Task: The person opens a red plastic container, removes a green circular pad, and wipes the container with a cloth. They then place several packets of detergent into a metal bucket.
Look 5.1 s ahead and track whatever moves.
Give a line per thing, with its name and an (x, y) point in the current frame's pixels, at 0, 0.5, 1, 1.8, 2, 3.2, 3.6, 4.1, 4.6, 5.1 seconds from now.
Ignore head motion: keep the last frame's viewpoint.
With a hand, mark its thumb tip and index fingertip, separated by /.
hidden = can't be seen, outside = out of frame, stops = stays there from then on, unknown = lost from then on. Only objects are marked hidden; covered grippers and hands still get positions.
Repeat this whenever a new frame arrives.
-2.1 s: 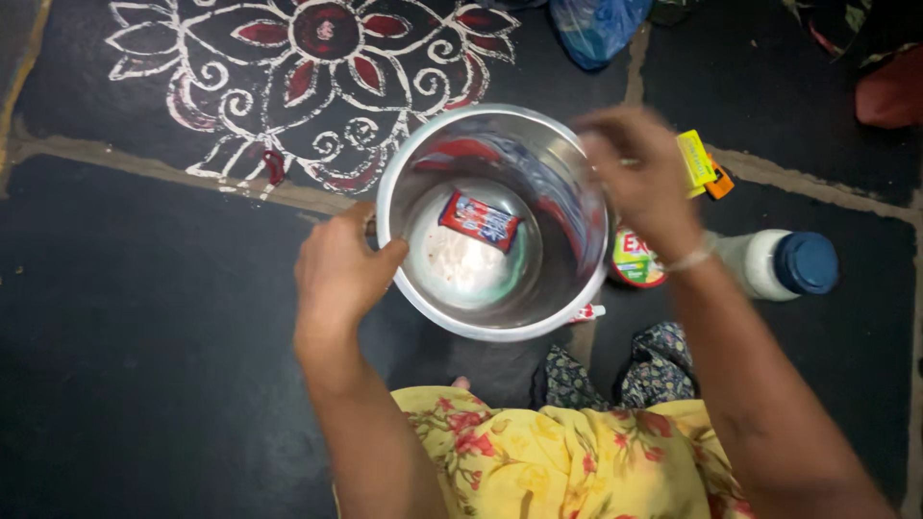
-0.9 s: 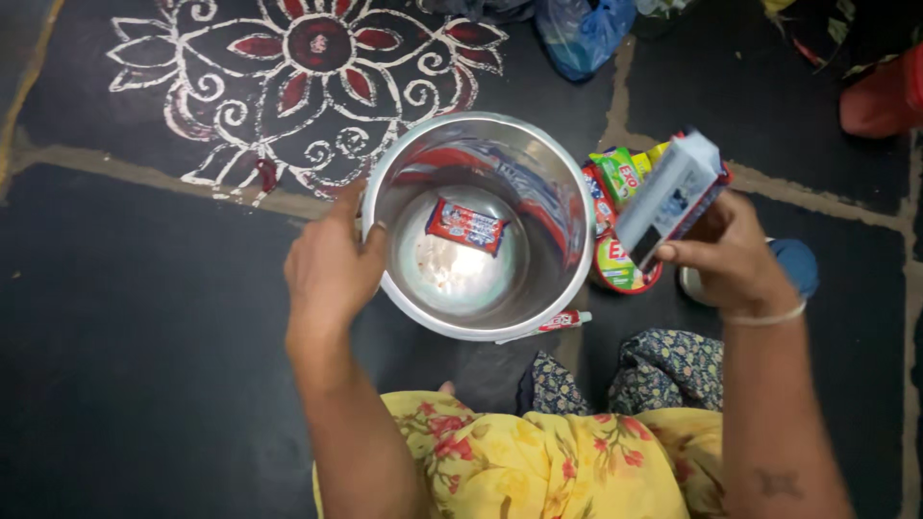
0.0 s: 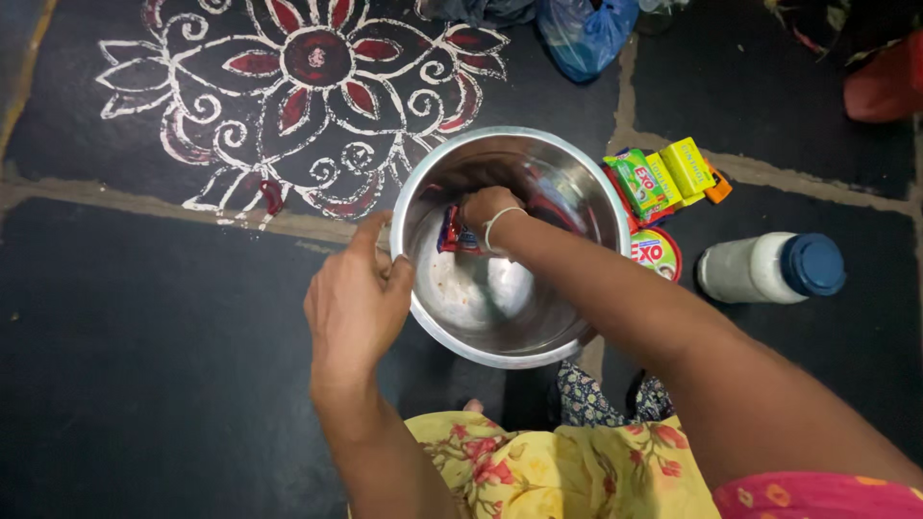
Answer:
steel bucket: (511, 247) (508, 243) (493, 253) (501, 258) (504, 257) (510, 250) (509, 246) (501, 251) (501, 250) (510, 248)
red and blue detergent packet: (464, 228) (487, 239) (487, 239) (487, 239) (487, 239) hidden hidden hidden hidden hidden
red and blue detergent packet: hidden hidden hidden (638, 236) (784, 230) (471, 228) (487, 229) stops
left hand: (404, 261)/(388, 212) (401, 262)/(384, 214) (431, 217)/(376, 180) (443, 228)/(381, 186) (446, 225)/(384, 182) (443, 227)/(395, 190) (450, 228)/(391, 177) (454, 232)/(393, 173) (456, 235)/(394, 174) (455, 236)/(398, 181)
right hand: (505, 250)/(483, 226) (569, 162)/(578, 149) (580, 284)/(582, 267) (673, 255)/(670, 245) (780, 295)/(727, 221) (475, 256)/(475, 197) (643, 183)/(648, 173) (588, 255)/(611, 232) (590, 238)/(603, 225) (645, 216)/(665, 168)

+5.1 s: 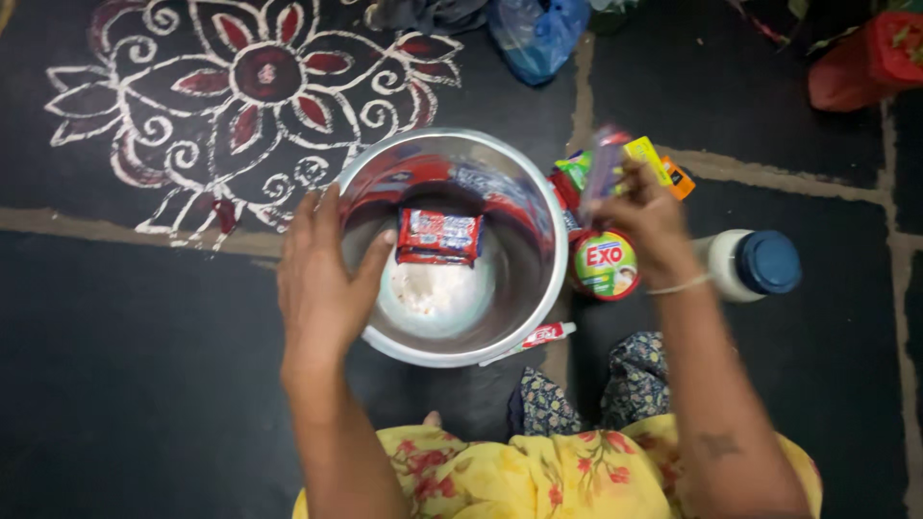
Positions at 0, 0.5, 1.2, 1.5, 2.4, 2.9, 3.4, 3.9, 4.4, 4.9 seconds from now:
red and blue detergent packet: (603, 176) (431, 253) (426, 271) (428, 272) (437, 273) (437, 273) (437, 273) (437, 273) hidden hidden
red and blue detergent packet: hidden hidden hidden hidden hidden (545, 194) (548, 185) (576, 117) (415, 274) (423, 272)
left hand: (391, 237)/(330, 185) (382, 234)/(356, 213) (377, 230)/(351, 218) (363, 242)/(354, 227) (346, 254)/(354, 225) (365, 239)/(305, 194) (375, 239)/(311, 188) (371, 236)/(309, 193) (338, 244)/(315, 200) (333, 254)/(324, 205)
right hand: (591, 209)/(609, 160) (452, 295)/(441, 247) (442, 291)/(435, 277) (453, 308)/(451, 302) (444, 255)/(418, 225) (556, 242)/(545, 207) (539, 245)/(514, 188) (573, 177)/(580, 49) (452, 305)/(394, 293) (447, 285)/(407, 287)

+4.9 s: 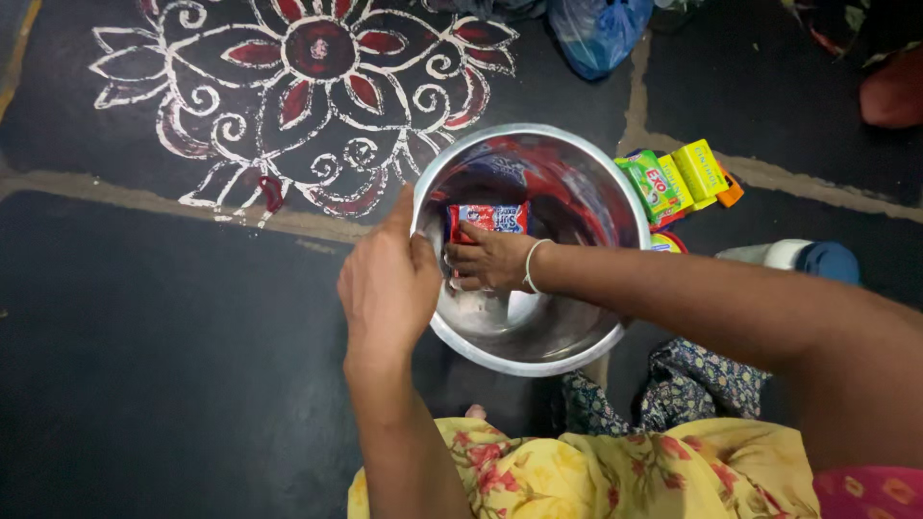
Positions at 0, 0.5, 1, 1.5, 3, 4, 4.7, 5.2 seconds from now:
steel bucket: (529, 249) (525, 251) (505, 254) (512, 253) (529, 255) (530, 263) (530, 262) (524, 254)
red and blue detergent packet: (473, 262) (492, 267) (492, 267) (492, 267) hidden hidden hidden hidden
red and blue detergent packet: hidden hidden (601, 195) (599, 208) (498, 277) (480, 271) (475, 270) (485, 269)
left hand: (415, 238)/(406, 187) (437, 226)/(404, 178) (427, 221)/(395, 171) (427, 216)/(397, 164) (439, 231)/(400, 180) (440, 237)/(405, 186) (412, 255)/(410, 191) (450, 234)/(404, 175)
right hand: (497, 278)/(456, 277) (609, 212)/(616, 157) (587, 248)/(577, 215) (542, 210)/(541, 181) (534, 307)/(470, 247) (505, 341)/(488, 328) (484, 334)/(459, 292) (677, 185)/(666, 166)

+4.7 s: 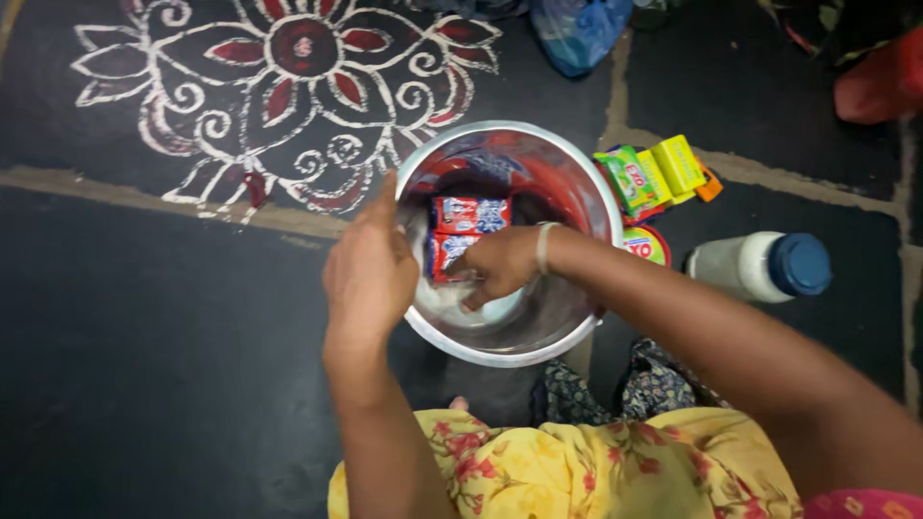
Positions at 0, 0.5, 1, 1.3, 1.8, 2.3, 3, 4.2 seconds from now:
steel bucket: (508, 244) (501, 236) (496, 235) (494, 237) (497, 246) (504, 254) (501, 254) (477, 253)
red and blue detergent packet: hidden hidden (591, 185) (590, 184) (591, 176) (629, 140) (453, 311) (489, 297)
green Exo soap packet: (630, 180) (630, 180) (626, 166) stops
left hand: (392, 237)/(389, 173) (428, 215)/(383, 157) (426, 218)/(384, 158) (394, 220)/(384, 157) (390, 230)/(388, 157) (393, 247)/(386, 175) (386, 245)/(376, 185) (425, 249)/(397, 182)
right hand: (466, 317)/(442, 278) (652, 171)/(642, 152) (570, 235)/(571, 206) (556, 226)/(567, 191) (564, 207)/(579, 195) (620, 207)/(623, 109) (471, 330)/(450, 303) (659, 267)/(656, 260)

